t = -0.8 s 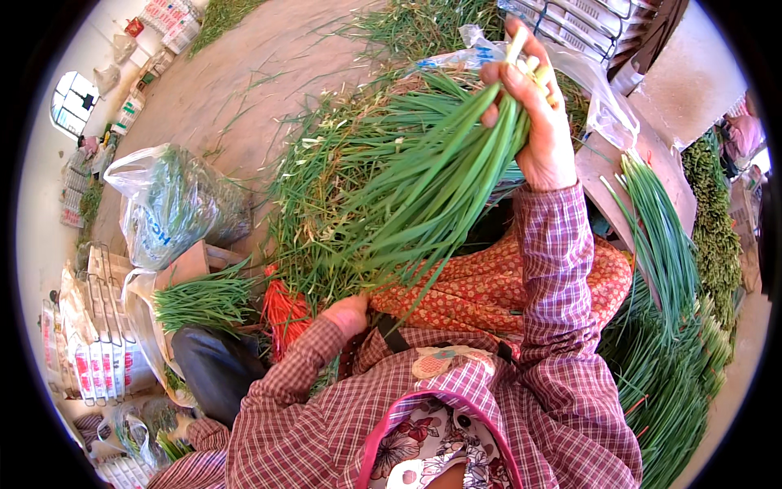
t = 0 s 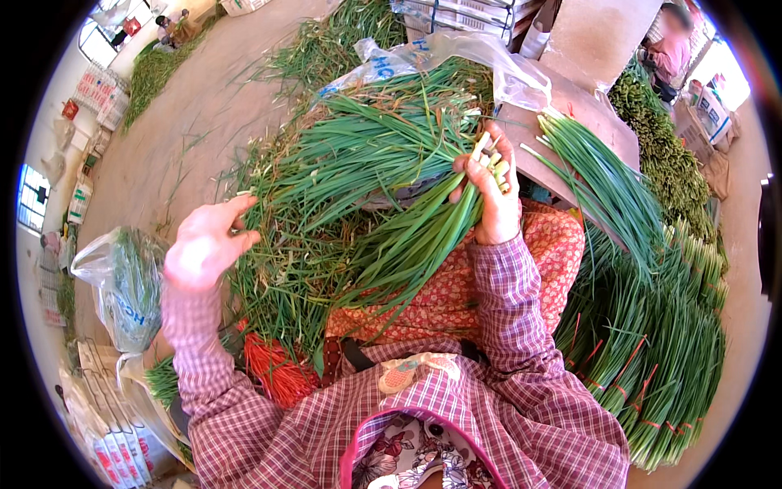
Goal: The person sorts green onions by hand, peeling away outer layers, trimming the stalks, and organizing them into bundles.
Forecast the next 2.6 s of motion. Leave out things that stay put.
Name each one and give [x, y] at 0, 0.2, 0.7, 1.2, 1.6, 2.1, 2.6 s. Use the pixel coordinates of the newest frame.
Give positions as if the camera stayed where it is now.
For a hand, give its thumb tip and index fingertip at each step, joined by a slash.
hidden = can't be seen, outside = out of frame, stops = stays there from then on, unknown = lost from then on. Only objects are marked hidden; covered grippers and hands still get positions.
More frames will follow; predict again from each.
bunch of green onions: [430, 222] [426, 209] [420, 234] [405, 239] [425, 220] [376, 242] [347, 255]
left hand: [241, 240]/[247, 199] [335, 347]/[359, 300] [399, 441]/[463, 425] [403, 439]/[480, 423] [420, 401]/[515, 360] [387, 200]/[396, 147] [355, 216]/[368, 180]
right hand: [470, 161]/[486, 123] [463, 151]/[480, 111] [437, 177]/[458, 139] [426, 174]/[445, 132] [441, 165]/[461, 123] [348, 155]/[354, 106] [319, 94]/[314, 106]

